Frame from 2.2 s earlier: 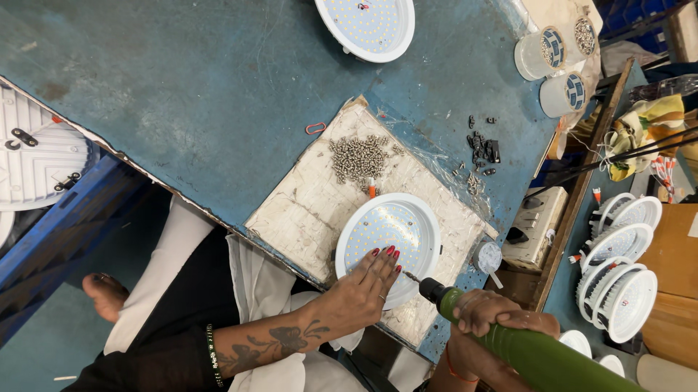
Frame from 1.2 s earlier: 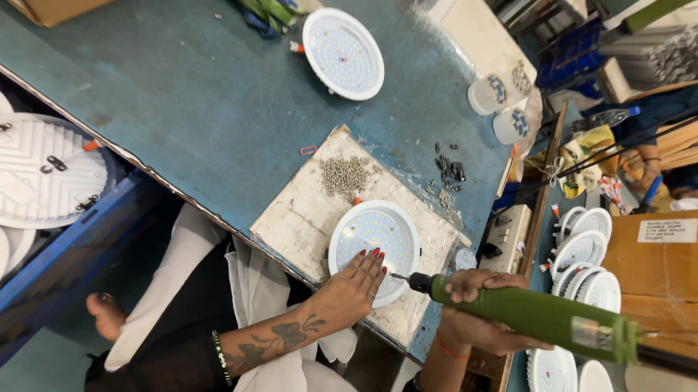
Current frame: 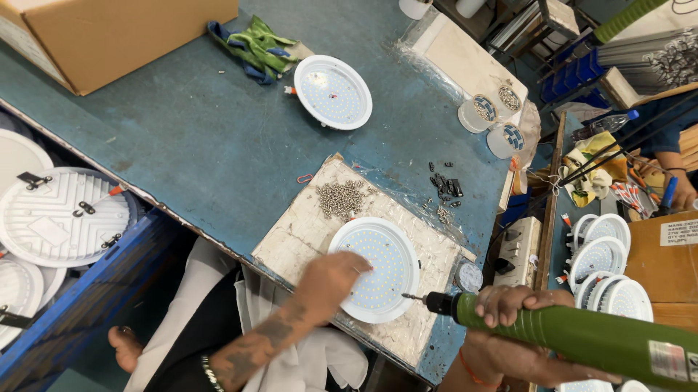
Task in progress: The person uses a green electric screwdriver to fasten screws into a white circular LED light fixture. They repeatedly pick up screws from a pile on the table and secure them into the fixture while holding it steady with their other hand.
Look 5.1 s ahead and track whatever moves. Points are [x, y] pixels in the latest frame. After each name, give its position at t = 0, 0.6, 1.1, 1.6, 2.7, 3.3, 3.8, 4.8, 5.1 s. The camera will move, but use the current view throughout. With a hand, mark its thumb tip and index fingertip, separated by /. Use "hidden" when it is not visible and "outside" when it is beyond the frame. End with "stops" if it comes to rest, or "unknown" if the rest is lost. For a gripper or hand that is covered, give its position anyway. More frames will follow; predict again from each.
green electric screwdriver: [562, 330] [505, 243] [504, 242] [496, 234] [517, 244] [466, 236] [455, 237] [588, 274] [588, 274]
left hand: [351, 278]/[364, 269] [351, 231]/[348, 221] [349, 229]/[351, 215] [349, 228]/[352, 213] [348, 228]/[349, 213] [347, 227]/[349, 214] [347, 227]/[347, 216] [339, 240]/[333, 227] [357, 241]/[344, 222]
right hand: [608, 381]/[526, 313] [532, 274]/[477, 227] [523, 266]/[471, 222] [515, 255]/[468, 215] [534, 264]/[482, 223] [481, 260]/[428, 217] [463, 257]/[421, 212] [407, 276]/[410, 265] [405, 273]/[406, 260]

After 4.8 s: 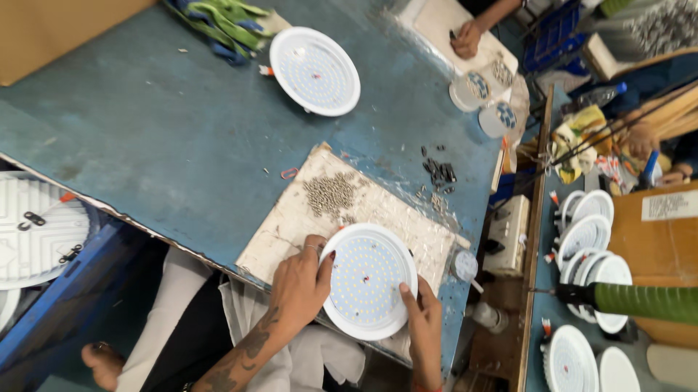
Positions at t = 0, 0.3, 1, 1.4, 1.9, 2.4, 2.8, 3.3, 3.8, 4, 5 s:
left hand: [330, 258]/[323, 243] [349, 257]/[335, 236] [353, 257]/[334, 244] [353, 256]/[333, 247] [354, 258]/[331, 255] [354, 256]/[330, 249] [362, 274]/[335, 238] [359, 267]/[329, 248] [349, 240]/[331, 241] [349, 240]/[332, 243] [355, 259]/[332, 242]
right hand: [402, 287]/[404, 274] [400, 286]/[400, 270] [393, 280]/[401, 277] [379, 298]/[399, 266] [377, 295]/[400, 262] [386, 299]/[400, 259] [384, 303]/[401, 261] [378, 296]/[403, 260] [382, 295]/[400, 257] [378, 298]/[402, 257] [384, 289]/[400, 260]

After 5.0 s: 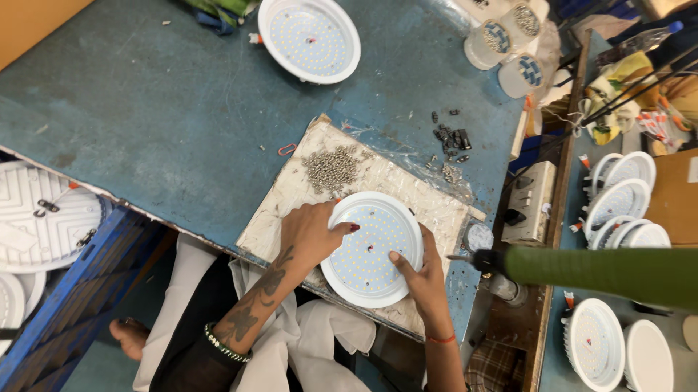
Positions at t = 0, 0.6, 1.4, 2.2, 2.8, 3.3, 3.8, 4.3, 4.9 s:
green electric screwdriver: [594, 271] [594, 271] [594, 271] [594, 271] [594, 271] [594, 271] [594, 271] [607, 269] [546, 230]
left hand: [359, 226]/[337, 210] [384, 284]/[403, 242] [392, 272]/[400, 237] [351, 231]/[358, 198] [370, 278]/[384, 237] [360, 278]/[380, 236] stops
right hand: [391, 256]/[408, 226] [419, 256]/[418, 230] [420, 251]/[424, 227] [414, 266]/[435, 241] [340, 302]/[396, 250] [353, 294]/[393, 245] [472, 307]/[506, 288] [594, 252]/[575, 255] [498, 210]/[503, 207]

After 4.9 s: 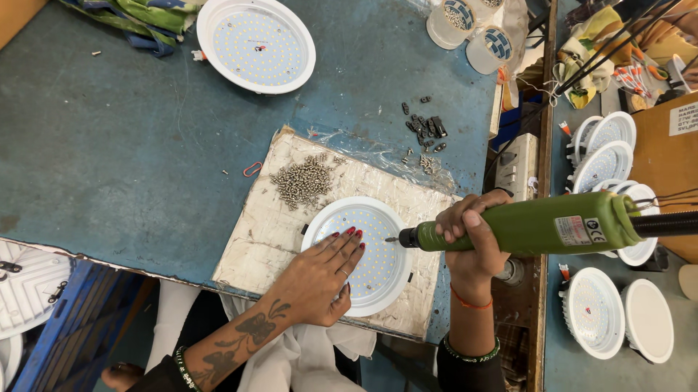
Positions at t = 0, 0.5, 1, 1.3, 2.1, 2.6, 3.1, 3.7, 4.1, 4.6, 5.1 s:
green electric screwdriver: [523, 226] [461, 140] [463, 176] [452, 175] [425, 211] [450, 222] [480, 248] [511, 281] [441, 247] [422, 225] [365, 193]
white circular LED light fixture: [357, 256] [353, 257] [353, 256] [354, 256] [351, 255] [346, 254] [352, 259] [351, 262] [351, 262] [349, 260] [343, 259]
left hand: [342, 291]/[357, 245] [345, 295]/[350, 249] [348, 296]/[351, 249] [347, 298]/[352, 248] [346, 293]/[347, 249] [348, 285]/[359, 246] [316, 241]/[309, 223] [309, 242]/[309, 226] [311, 243]/[308, 225] [311, 244]/[307, 223] [308, 237]/[304, 226]
right hand: [472, 216]/[477, 212] [452, 197]/[453, 186] [466, 233]/[471, 221] [459, 236]/[465, 220] [437, 242]/[441, 224] [443, 235]/[450, 215] [446, 240]/[456, 220] [467, 239]/[477, 221] [419, 217]/[427, 199] [421, 209]/[425, 191] [401, 207]/[404, 187]

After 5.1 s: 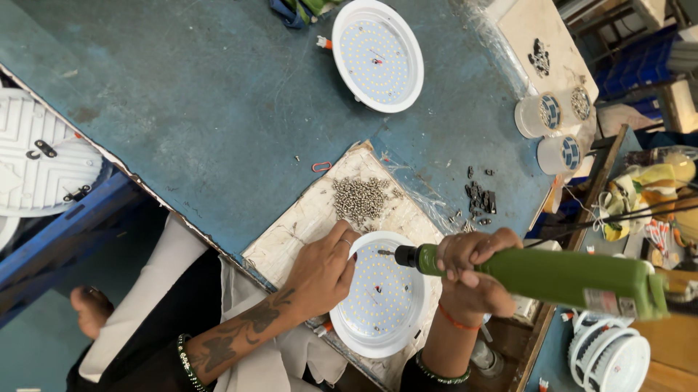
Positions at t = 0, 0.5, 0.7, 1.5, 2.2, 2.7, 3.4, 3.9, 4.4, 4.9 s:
green electric screwdriver: [529, 274] [505, 265] [506, 264] [515, 210] [505, 197] [617, 387] outside outside outside outside
white circular LED light fixture: [378, 294] [379, 290] [379, 290] [378, 291] [377, 293] [377, 295] [422, 312] [410, 321] stops
left hand: [353, 258]/[353, 246] [352, 255]/[348, 247] [350, 256]/[347, 248] [354, 253]/[353, 243] [352, 256]/[350, 247] [351, 267]/[355, 248] [419, 350]/[440, 345] [393, 303]/[421, 285] [401, 300]/[409, 279] [396, 295]/[401, 271]
right hand: [470, 275]/[482, 259] [439, 263]/[454, 239] [441, 258]/[457, 236] [485, 230]/[485, 211] [485, 212]/[482, 201] [573, 379]/[573, 362] outside outside outside outside

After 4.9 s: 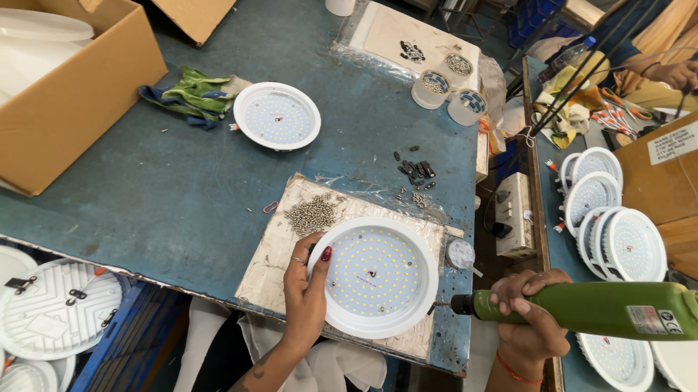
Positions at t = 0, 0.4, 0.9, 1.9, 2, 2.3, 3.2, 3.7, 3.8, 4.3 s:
green electric screwdriver: [583, 308] [576, 308] [570, 306] [559, 293] [556, 293] [560, 295] [584, 278] [591, 266] [590, 265] [514, 237]
small silver screw: hidden hidden hidden hidden hidden hidden [392, 285] [410, 293] [410, 294] [402, 263]
left hand: [327, 253]/[329, 236] [327, 255]/[329, 237] [325, 255]/[327, 237] [321, 262]/[318, 244] [298, 246]/[300, 235] [286, 224]/[281, 216] [384, 287]/[380, 278] [395, 294]/[397, 285] [397, 295]/[401, 282] [392, 318]/[379, 275]
right hand: [522, 303]/[530, 292] [523, 303]/[530, 296] [516, 301]/[525, 294] [524, 287]/[530, 283] [526, 289]/[531, 285] [534, 289]/[536, 280] [656, 320]/[540, 269] [650, 305]/[534, 253] [648, 301]/[531, 253] [557, 266]/[488, 225]

